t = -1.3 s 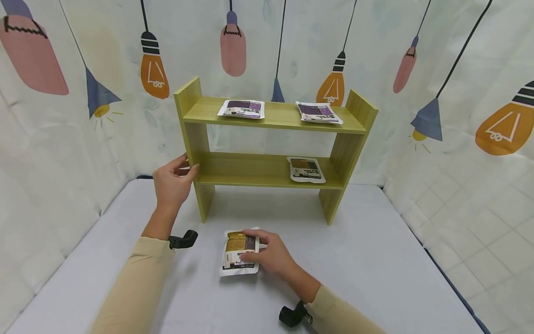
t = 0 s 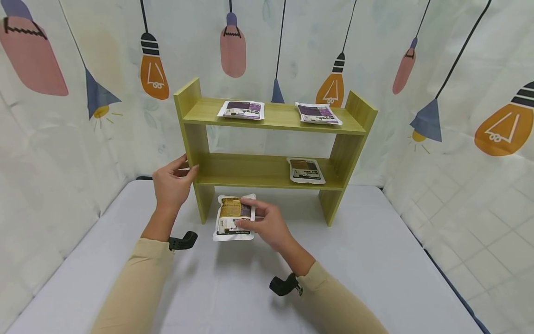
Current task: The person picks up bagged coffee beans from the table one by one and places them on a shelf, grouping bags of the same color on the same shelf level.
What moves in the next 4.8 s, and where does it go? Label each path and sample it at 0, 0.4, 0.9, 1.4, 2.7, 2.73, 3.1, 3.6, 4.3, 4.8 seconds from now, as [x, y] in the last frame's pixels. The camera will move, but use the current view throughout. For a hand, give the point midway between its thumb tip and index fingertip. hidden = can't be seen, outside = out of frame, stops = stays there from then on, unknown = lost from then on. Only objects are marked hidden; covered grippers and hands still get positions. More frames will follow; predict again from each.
yellow and white coffee bean bag: [235, 217] [233, 210] [234, 201] [233, 196] [234, 188] [234, 188] [234, 186] [235, 183] [234, 178] [234, 176]
right hand: [228, 214] [227, 207] [227, 199] [227, 193] [226, 193] [226, 193] [225, 192] [227, 187] [225, 183] [224, 182]

